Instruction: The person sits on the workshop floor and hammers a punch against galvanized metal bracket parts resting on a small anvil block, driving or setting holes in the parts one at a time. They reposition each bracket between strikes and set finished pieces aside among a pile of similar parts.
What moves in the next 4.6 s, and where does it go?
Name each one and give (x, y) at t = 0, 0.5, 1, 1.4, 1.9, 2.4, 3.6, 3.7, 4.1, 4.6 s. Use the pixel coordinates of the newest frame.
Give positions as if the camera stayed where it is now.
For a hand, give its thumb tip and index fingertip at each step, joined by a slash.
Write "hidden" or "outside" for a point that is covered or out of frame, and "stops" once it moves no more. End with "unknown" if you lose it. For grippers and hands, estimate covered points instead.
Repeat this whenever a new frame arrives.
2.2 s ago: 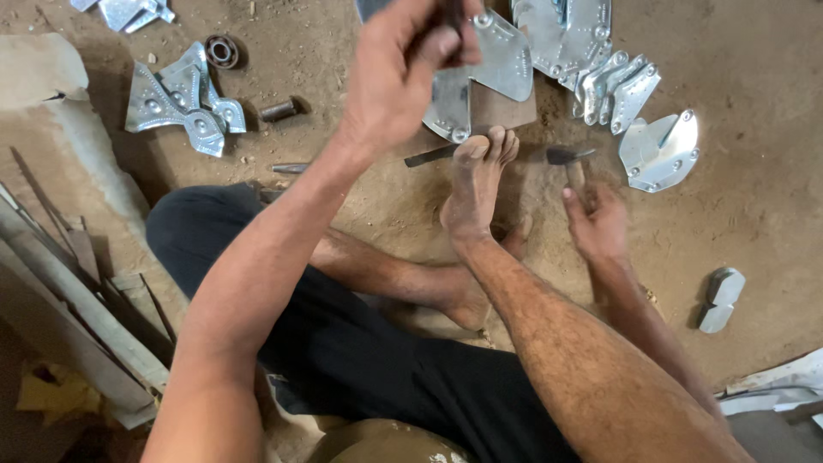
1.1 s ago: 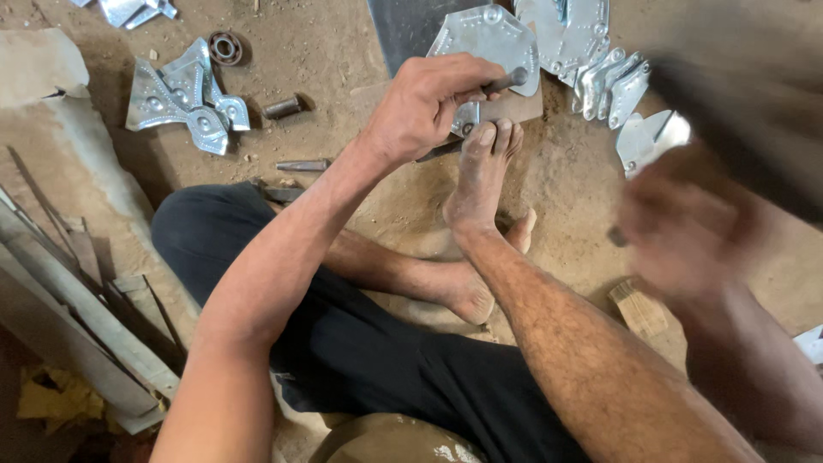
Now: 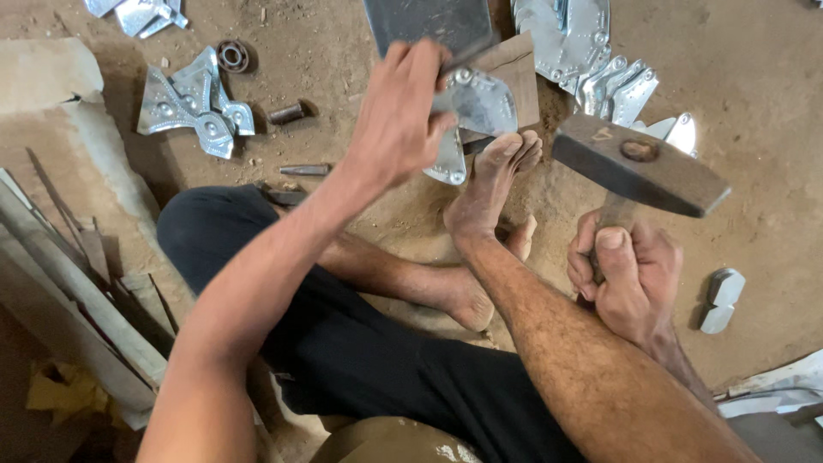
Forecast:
hammer with wooden handle: (633, 180) (596, 168) (673, 163) (559, 106) (568, 112) (660, 188) (627, 147) (704, 158) (697, 141) (576, 106)
steel punch: (465, 57) (488, 57) (493, 98) (485, 89) (475, 78) (466, 67) (468, 87) stops
notched galvanized bracket plate: (465, 116) (461, 130) (461, 130) (461, 130) (461, 130) (476, 105) (461, 133) stops
left hand: (450, 108)/(441, 72) (465, 85)/(492, 74) (445, 105)/(484, 87) (448, 101)/(487, 88) (455, 89)/(483, 74) (462, 130)/(429, 77) (439, 102)/(462, 85) (438, 99)/(465, 83) (427, 100)/(465, 78) (428, 93)/(462, 75)
right hand: (618, 230)/(587, 249) (589, 221)/(577, 246) (578, 179)/(584, 204) (578, 181)/(582, 198) (580, 184)/(579, 212) (633, 239)/(601, 254) (604, 213)/(589, 225) (637, 208)/(620, 250) (692, 188)/(623, 203) (620, 196)/(593, 211)

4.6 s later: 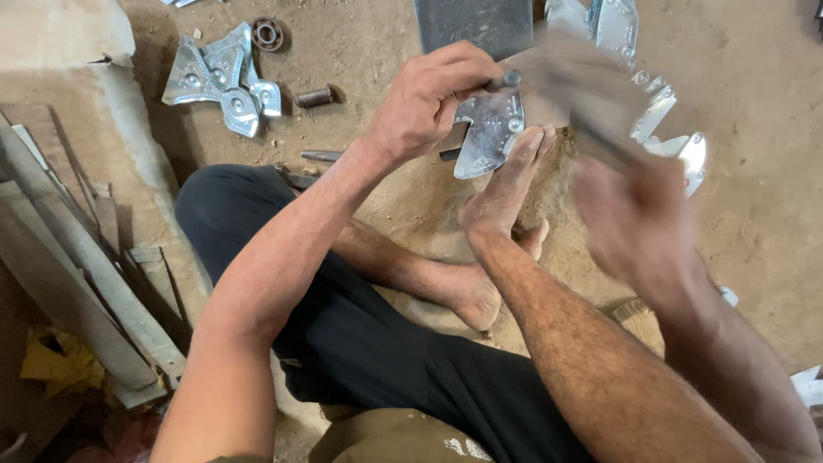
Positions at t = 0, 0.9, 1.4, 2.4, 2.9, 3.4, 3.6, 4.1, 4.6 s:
hammer with wooden handle: (598, 116) (564, 178) (550, 202) stops
steel punch: (500, 82) (455, 81) (433, 81) outside (480, 5) (469, 48) (464, 57) (438, 32) (448, 16)
notched galvanized bracket plate: (487, 129) (476, 94) (608, 44) stops
notched galvanized bracket plate: (682, 161) (682, 161) (682, 161) (568, 119) (487, 90) (486, 103) (485, 113) (484, 100) (481, 99)
brown cardboard piece: (538, 93) (537, 89) (536, 87) (532, 69) (562, 35) (562, 84) (562, 85) (562, 76) (562, 76)
left hand: (457, 90)/(494, 74) (438, 117)/(413, 65) (434, 156)/(429, 66) (486, 77)/outside (478, 104)/(453, 37) (473, 125)/(454, 68) (472, 133)/(454, 64) (462, 70)/(445, 32) (473, 101)/(457, 36)
right hand: (634, 206)/(605, 219) (499, 83)/(503, 67) (633, 71)/(640, 62) unknown

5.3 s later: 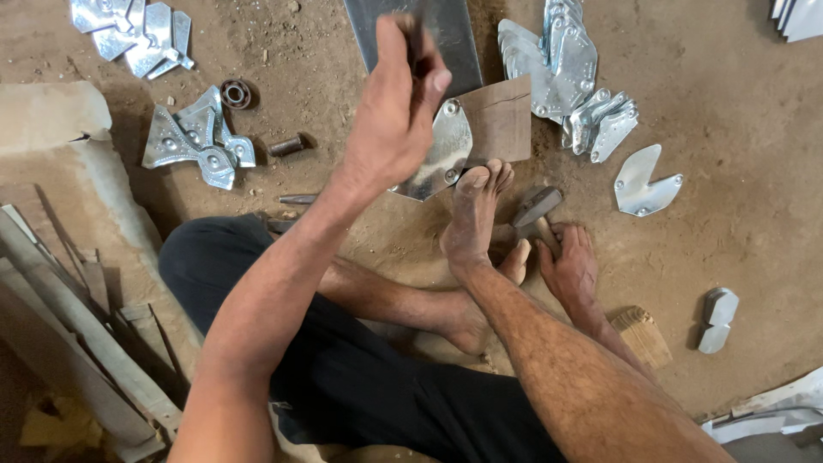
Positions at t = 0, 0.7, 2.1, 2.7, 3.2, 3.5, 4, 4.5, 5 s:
hammer with wooden handle: (541, 219) (586, 213) (628, 76) (648, 94) (591, 113) (585, 99) (591, 126) (657, 99) (705, 122)
steel punch: (414, 39) (460, 87) (491, 98) (498, 100) (500, 105) (497, 110) (473, 83) (486, 97) (484, 102)
left hand: (447, 72)/(431, 53) (454, 109)/(477, 87) (462, 112)/(490, 88) (456, 122)/(488, 96) (463, 120)/(490, 101) (459, 125)/(487, 103) (460, 102)/(483, 93) (463, 115)/(488, 97) (462, 119)/(487, 100)
right hand: (540, 243)/(554, 229) (583, 245)/(592, 237) (623, 154)/(613, 176) (603, 159)/(615, 185) (606, 166)/(613, 196) (597, 171)/(608, 197) (592, 186)/(591, 202) (628, 176)/(617, 197) (650, 182)/(619, 215)

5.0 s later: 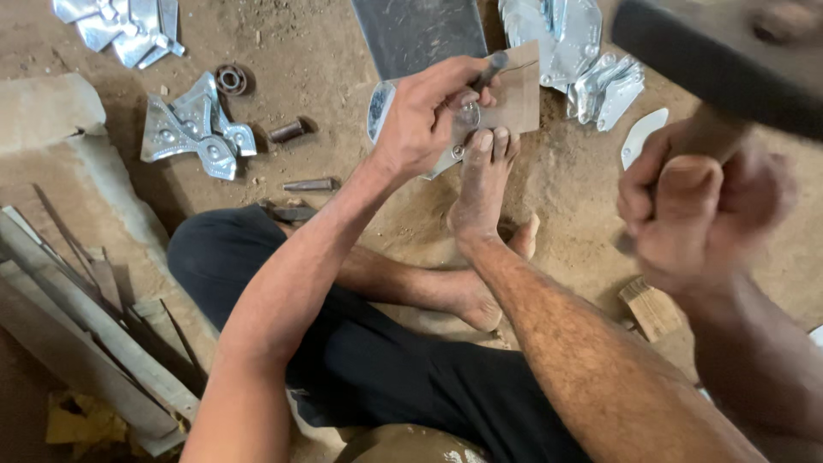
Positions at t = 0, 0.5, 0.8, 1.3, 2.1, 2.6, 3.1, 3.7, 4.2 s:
hammer with wooden handle: (727, 77) (586, 167) (606, 167) (605, 165) (608, 90) (594, 94) (612, 90) (691, 133) (670, 145)
steel punch: (486, 73) (421, 66) (384, 62) (472, 45) (489, 97) (490, 101) (501, 103) (503, 110) (485, 93)
notched galvanized bracket plate: (424, 125) (441, 124) (435, 123) (428, 129) stops
brown cardboard piece: (507, 96) (507, 96) (472, 63) stops
left hand: (464, 92)/(490, 71) (431, 79)/(414, 47) (440, 132)/(387, 104) (454, 78)/(474, 54) (451, 108)/(486, 83) (451, 111)/(488, 89) (451, 114)/(490, 91) (454, 118)/(488, 100) (459, 103)/(482, 85)
right hand: (665, 145)/(631, 182) (585, 213)/(566, 251) (593, 210)/(568, 240) (592, 210)/(573, 250) (670, 154)/(635, 179) (603, 170)/(599, 187) (615, 173)/(612, 198) (610, 181)/(612, 216) (647, 209)/(613, 219)

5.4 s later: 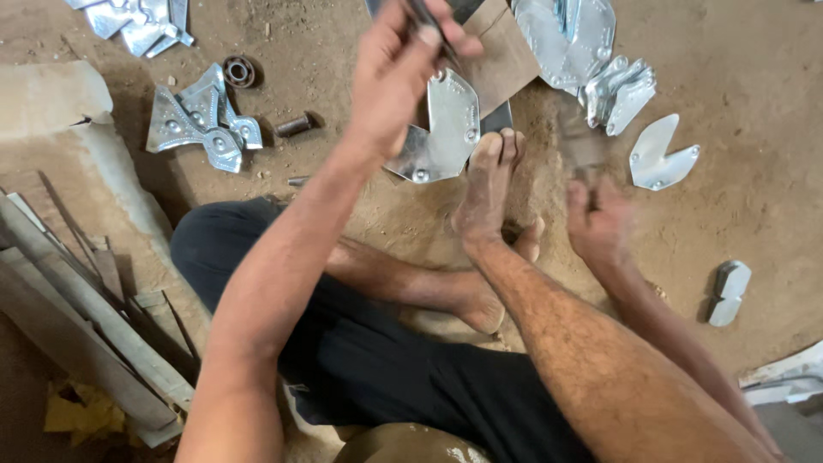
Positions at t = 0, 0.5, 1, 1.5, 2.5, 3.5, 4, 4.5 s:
hammer with wooden handle: (581, 148) (550, 183) (550, 183) (540, 156) (659, 109) (635, 56) (663, 49) (652, 54)
steel punch: (433, 32) (386, 24) (343, 16) (446, 21) (486, 64) (492, 75) (497, 80) (479, 77)
notched galvanized bracket plate: (440, 132) (436, 123) (428, 100) (434, 98) stops
brown cardboard piece: (492, 62) (484, 69) (500, 93) (501, 106) stops
left hand: (441, 37)/(447, 17) (427, 82)/(402, 38) (408, 67)/(357, 57) (435, 50)/(455, 27) (450, 89)/(481, 59) (453, 96)/(483, 68) (455, 103)/(488, 70) (453, 87)/(482, 59)
right hand: (572, 182)/(586, 188) (484, 34)/outside (463, 96)/(488, 40) (541, 179)/(560, 160) (472, 172)/(489, 120) (467, 168)/(468, 145) (470, 169)/(475, 148) (625, 138)/(622, 177)

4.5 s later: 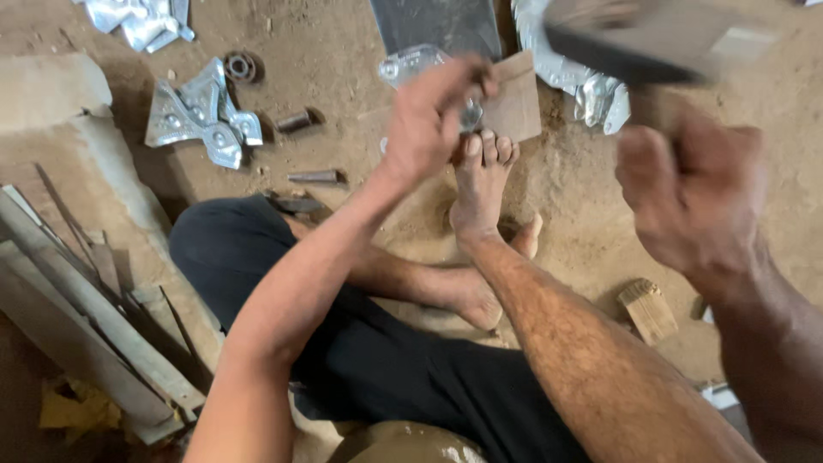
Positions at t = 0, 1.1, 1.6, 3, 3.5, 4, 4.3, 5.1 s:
hammer with wooden handle: (649, 51) (659, 61) (582, 151) (565, 170) (588, 167) (723, 145) (694, 96) (734, 92)
steel punch: (478, 75) (481, 71) hidden hidden (485, 47) (502, 77) (508, 78) (514, 88)
left hand: (452, 85)/(482, 57) (457, 88)/(485, 65) (453, 45)/(451, 22) unknown
right hand: (622, 135)/(619, 174) (468, 160)/(468, 131) (573, 185)/(578, 195) (559, 197)/(574, 212) (582, 203)/(587, 223) (679, 188)/(638, 206) (649, 173)/(638, 199) (645, 163)/(645, 203)

